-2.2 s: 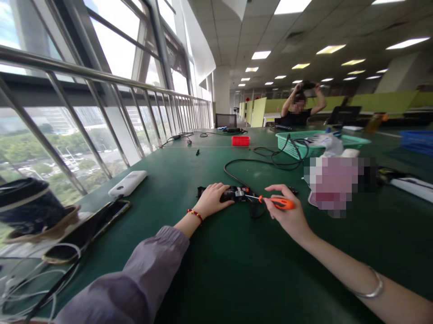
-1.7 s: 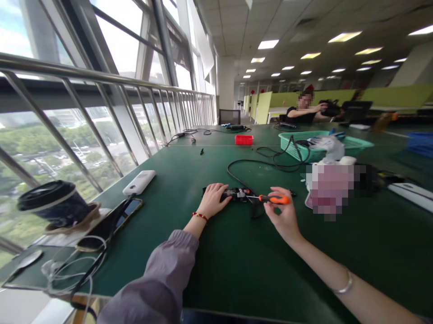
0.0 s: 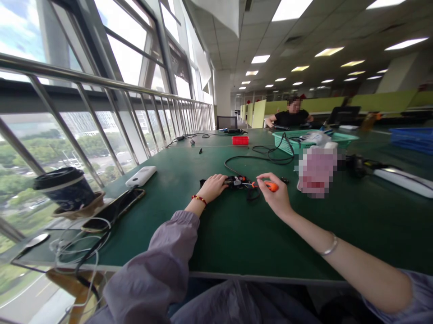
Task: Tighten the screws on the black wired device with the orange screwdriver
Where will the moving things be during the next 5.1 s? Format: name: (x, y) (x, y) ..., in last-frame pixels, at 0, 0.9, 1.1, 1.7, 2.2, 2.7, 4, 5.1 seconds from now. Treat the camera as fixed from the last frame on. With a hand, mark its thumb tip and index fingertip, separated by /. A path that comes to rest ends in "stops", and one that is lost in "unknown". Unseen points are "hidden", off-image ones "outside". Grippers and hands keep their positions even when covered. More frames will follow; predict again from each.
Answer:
orange screwdriver: (265, 185) (268, 185) (267, 185) (258, 189) (259, 186) (261, 178) (253, 187) (254, 185)
black wired device: (227, 182) (224, 181) (192, 179) (152, 184) (157, 174) (234, 188) (229, 183) (230, 183)
left hand: (228, 185)/(228, 180) (223, 185)/(222, 179) (199, 180)/(193, 177) (155, 183)/(153, 179) (161, 176)/(159, 170) (228, 193)/(232, 184) (177, 187)/(183, 188) (232, 182)/(233, 183)
right hand: (258, 182)/(258, 178) (262, 183)/(261, 186) (261, 183)/(261, 187) (255, 194)/(253, 191) (254, 189)/(253, 186) (258, 185)/(256, 176) (255, 196)/(245, 186) (254, 195)/(247, 184)

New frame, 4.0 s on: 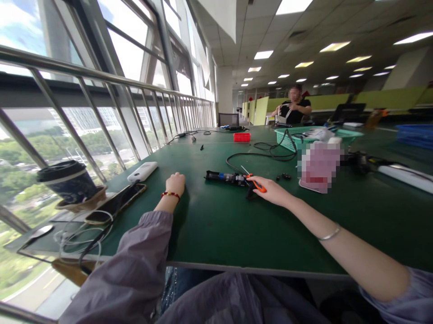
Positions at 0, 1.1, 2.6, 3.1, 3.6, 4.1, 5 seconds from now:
left hand: (178, 182)/(184, 183) (233, 177)/(234, 179) (232, 194)/(240, 197) (237, 194)/(241, 198) (239, 186)/(242, 188) (242, 179)/(242, 180) (234, 186)/(230, 175)

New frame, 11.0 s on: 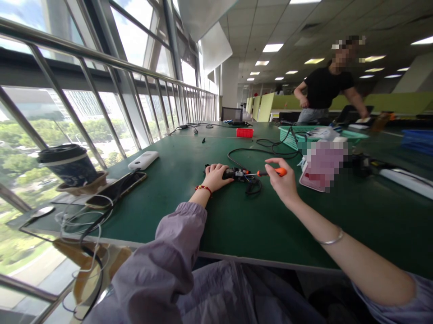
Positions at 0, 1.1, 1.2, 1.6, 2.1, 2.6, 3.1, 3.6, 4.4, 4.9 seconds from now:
right hand: (266, 166)/(267, 164) (265, 166)/(267, 164) (263, 170)/(272, 153) (261, 171)/(274, 150) (262, 169)/(268, 160) (264, 167)/(266, 165) (263, 169)/(271, 154) (264, 167)/(270, 157) (264, 167)/(266, 163) (264, 169)/(268, 158)

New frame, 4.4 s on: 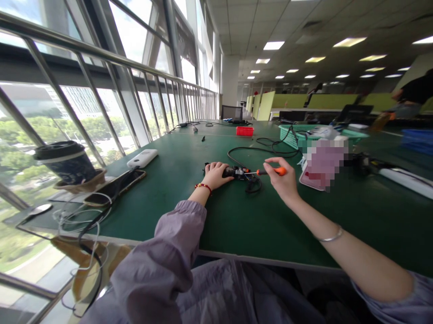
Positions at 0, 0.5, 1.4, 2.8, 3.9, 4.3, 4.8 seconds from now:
right hand: (264, 166)/(267, 161) (264, 168)/(268, 157) (264, 168)/(261, 167) (260, 172)/(274, 148) (257, 172)/(256, 167) (258, 169)/(260, 165) (260, 170)/(273, 152)

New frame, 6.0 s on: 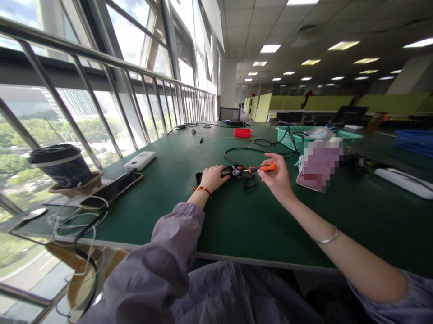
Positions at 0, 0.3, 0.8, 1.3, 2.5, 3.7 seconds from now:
orange screwdriver: (260, 167) (258, 178) (247, 189) (246, 190) (257, 176) (256, 178)
black wired device: (223, 173) (222, 174) (171, 171) (149, 172) (232, 173) (231, 173)
left hand: (230, 176)/(225, 171) (229, 177)/(223, 173) (182, 170)/(175, 171) (152, 172)/(148, 164) (230, 173)/(232, 167) (212, 184)/(208, 184)
right hand: (258, 170)/(265, 157) (252, 177)/(248, 174) (244, 197)/(238, 192) (244, 199)/(238, 192) (254, 182)/(250, 172) (255, 185)/(249, 174)

